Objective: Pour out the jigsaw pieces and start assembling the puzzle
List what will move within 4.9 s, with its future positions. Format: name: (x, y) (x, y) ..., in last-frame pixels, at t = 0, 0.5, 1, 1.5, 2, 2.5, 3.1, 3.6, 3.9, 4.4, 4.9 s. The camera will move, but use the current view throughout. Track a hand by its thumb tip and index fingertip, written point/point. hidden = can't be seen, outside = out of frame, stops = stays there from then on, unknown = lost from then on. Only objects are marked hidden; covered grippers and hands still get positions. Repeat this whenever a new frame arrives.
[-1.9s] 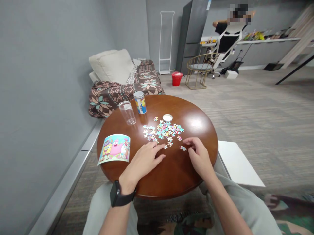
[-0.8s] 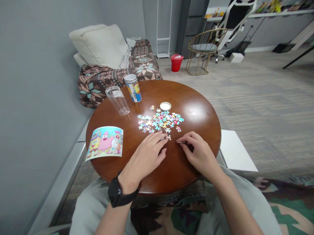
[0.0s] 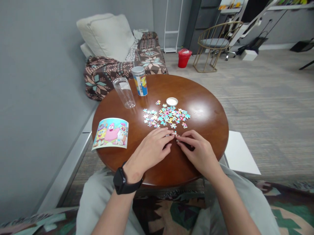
left hand: (170, 143)/(177, 137) (169, 143)/(177, 137) (170, 143)/(177, 136) (170, 143)/(178, 138) (170, 143)/(178, 137) (169, 143)/(176, 136) (157, 133)/(161, 132) (167, 138)/(167, 131) (165, 136)/(168, 135) (159, 135)/(165, 132) (164, 137)/(164, 139)
right hand: (179, 141)/(173, 139) (178, 142)/(172, 141) (178, 143)/(171, 142) (179, 144)/(172, 142) (178, 143)/(172, 142) (184, 140)/(179, 138) (187, 138)/(182, 139) stops

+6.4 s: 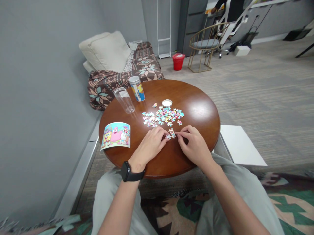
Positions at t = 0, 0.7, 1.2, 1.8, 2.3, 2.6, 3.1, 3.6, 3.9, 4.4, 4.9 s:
right hand: (178, 135)/(172, 135) (177, 136)/(171, 135) (178, 136)/(171, 136) (178, 137)/(171, 137) (178, 137)/(171, 138) (177, 139)/(171, 140) (175, 142)/(168, 136) (175, 141)/(168, 134) (174, 140)/(168, 135) (176, 134)/(172, 135) (176, 133)/(172, 124)

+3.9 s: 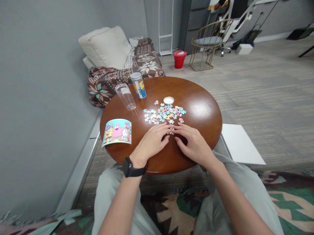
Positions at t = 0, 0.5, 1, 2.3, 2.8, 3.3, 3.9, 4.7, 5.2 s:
left hand: (168, 135)/(175, 130) (172, 136)/(173, 132) (172, 137)/(172, 133) (155, 121)/(157, 118) (160, 122)/(164, 118) (149, 119)/(149, 115) (143, 119)/(147, 114) (144, 119)/(147, 115) (154, 119)/(157, 118)
right hand: (176, 137)/(169, 132) (178, 130)/(173, 132) (178, 130)/(174, 120) (176, 115)/(174, 114) (177, 112)/(174, 111) (179, 111)/(180, 111) (182, 112)/(180, 111) (182, 112)/(179, 112) (182, 112)/(179, 113)

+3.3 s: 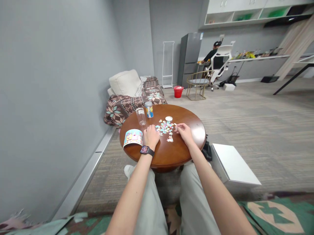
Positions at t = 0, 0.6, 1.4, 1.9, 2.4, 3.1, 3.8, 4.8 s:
left hand: (155, 131)/(156, 129) (151, 132)/(154, 128) (152, 131)/(154, 130) (159, 132)/(161, 131) (158, 132)/(160, 132) (158, 131)/(159, 131) (162, 131)/(162, 130) (165, 132)/(166, 131)
right hand: (176, 126)/(177, 127) (178, 127)/(177, 127) (178, 127)/(176, 127) (178, 128)/(176, 128) (178, 128)/(176, 128) (177, 131)/(175, 131) (173, 131)/(172, 127) (172, 131)/(169, 130)

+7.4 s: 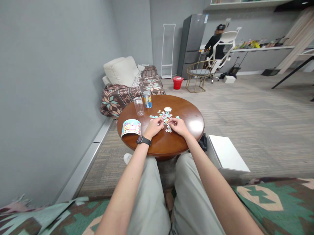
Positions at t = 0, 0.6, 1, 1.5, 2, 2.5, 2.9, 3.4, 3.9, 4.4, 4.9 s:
left hand: (161, 124)/(164, 124) (161, 125)/(164, 124) (161, 125)/(164, 125) (163, 126)/(163, 127) (166, 129)/(166, 130) (167, 130)/(165, 131) (167, 129)/(165, 130) (165, 125)/(163, 127) (158, 122)/(159, 123) (156, 122)/(157, 122) (164, 128)/(161, 127)
right hand: (169, 124)/(167, 125) (168, 129)/(166, 131) (168, 125)/(168, 130) (171, 120)/(170, 128) (171, 120)/(170, 128) (171, 121)/(170, 129) (171, 121)/(170, 128) (187, 117)/(182, 116) (176, 124)/(175, 123) (174, 124)/(174, 124) (180, 119)/(179, 118)

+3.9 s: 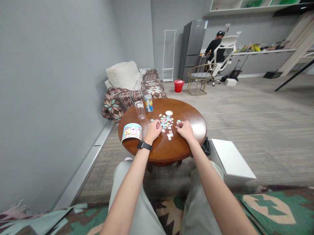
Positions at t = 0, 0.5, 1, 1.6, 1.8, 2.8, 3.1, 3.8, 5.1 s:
left hand: (159, 126)/(160, 127) (157, 126)/(158, 126) (166, 132)/(163, 131) (166, 131)/(164, 132) (166, 132)/(164, 132) (160, 131)/(162, 132) (158, 128)/(162, 129) (159, 130)/(161, 130) (163, 128)/(165, 128)

